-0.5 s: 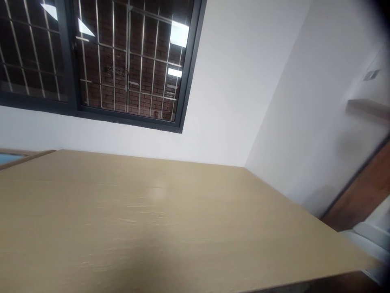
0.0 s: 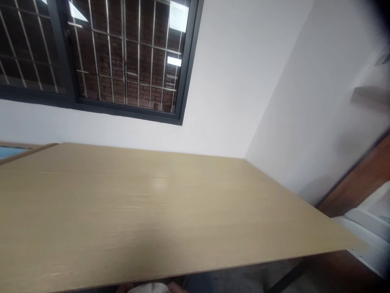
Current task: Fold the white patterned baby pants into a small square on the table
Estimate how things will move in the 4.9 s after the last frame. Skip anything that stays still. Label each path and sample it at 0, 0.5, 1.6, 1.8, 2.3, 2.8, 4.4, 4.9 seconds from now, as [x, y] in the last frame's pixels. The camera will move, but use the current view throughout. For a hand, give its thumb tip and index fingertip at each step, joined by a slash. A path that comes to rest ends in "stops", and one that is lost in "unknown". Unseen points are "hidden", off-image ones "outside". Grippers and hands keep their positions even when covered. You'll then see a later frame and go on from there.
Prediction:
white patterned baby pants: hidden outside outside [156, 235] [157, 209] [155, 206] [153, 202] [144, 208]

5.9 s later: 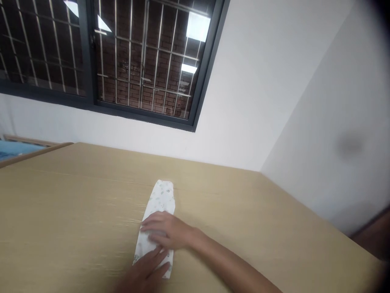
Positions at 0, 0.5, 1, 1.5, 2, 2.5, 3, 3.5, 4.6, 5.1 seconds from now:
white patterned baby pants: [159, 213] [158, 219] [159, 226] [165, 224] [163, 223] [165, 222] [168, 231] [168, 207] [166, 199] [168, 202]
left hand: [162, 285]/[169, 265] [165, 282]/[172, 267] [164, 283]/[171, 268] [171, 274]/[180, 261] [155, 268]/[162, 265] [148, 257]/[157, 254] [150, 265]/[157, 265] [163, 193]/[163, 194] [172, 191]/[172, 186] [169, 196]/[169, 187]
right hand: [149, 238]/[139, 233] [147, 238]/[136, 221] [156, 191]/[152, 182] [161, 181]/[159, 176] [182, 254]/[168, 246] [177, 254]/[173, 246] [183, 270]/[173, 266] [176, 195]/[173, 189] [163, 201]/[163, 187] [170, 198]/[170, 188]

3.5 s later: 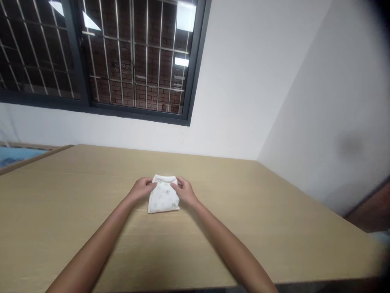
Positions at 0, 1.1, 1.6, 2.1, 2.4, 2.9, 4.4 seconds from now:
left hand: [158, 183]/[159, 185] [169, 182]/[169, 178] [167, 187]/[167, 180] [152, 186]/[152, 178] [166, 206]/[164, 200] [161, 202]/[165, 203] [174, 182]/[174, 176]
right hand: [170, 184]/[168, 179] [161, 192]/[160, 180] [167, 188]/[167, 180] [179, 192]/[177, 187] [173, 208]/[170, 197] [177, 202]/[175, 202] [171, 183]/[168, 177]

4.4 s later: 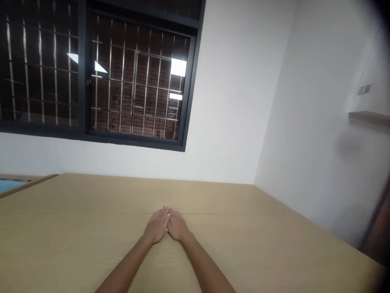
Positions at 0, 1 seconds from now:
left hand: [168, 215]/[168, 208] [154, 208]/[153, 204]
right hand: [165, 217]/[161, 209] [180, 211]/[179, 208]

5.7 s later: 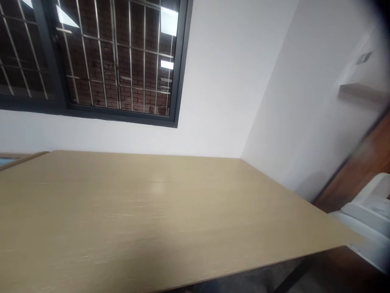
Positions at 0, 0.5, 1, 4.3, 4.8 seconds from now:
white patterned baby pants: hidden hidden [159, 212] [140, 218] [143, 216]

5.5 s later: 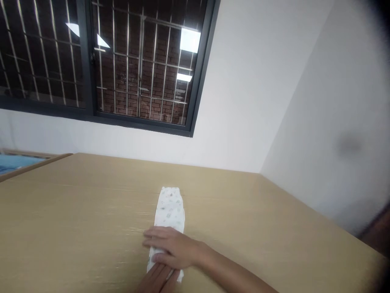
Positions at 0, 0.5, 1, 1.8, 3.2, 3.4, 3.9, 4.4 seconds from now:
white patterned baby pants: [169, 225] [168, 232] [168, 232] [169, 230] [172, 207] [172, 203] [174, 204] [173, 207]
left hand: [173, 285]/[181, 270] [172, 289]/[179, 272] outside/[180, 273] [160, 278]/[168, 263] [171, 192]/[166, 196] [168, 187]/[163, 191] [172, 182]/[170, 181] [176, 192]/[173, 186]
right hand: [155, 260]/[144, 242] [157, 234]/[149, 216] [163, 189]/[161, 183] [191, 265]/[175, 256] [181, 196]/[182, 200] [180, 189]/[182, 194] [176, 187]/[176, 181] unknown

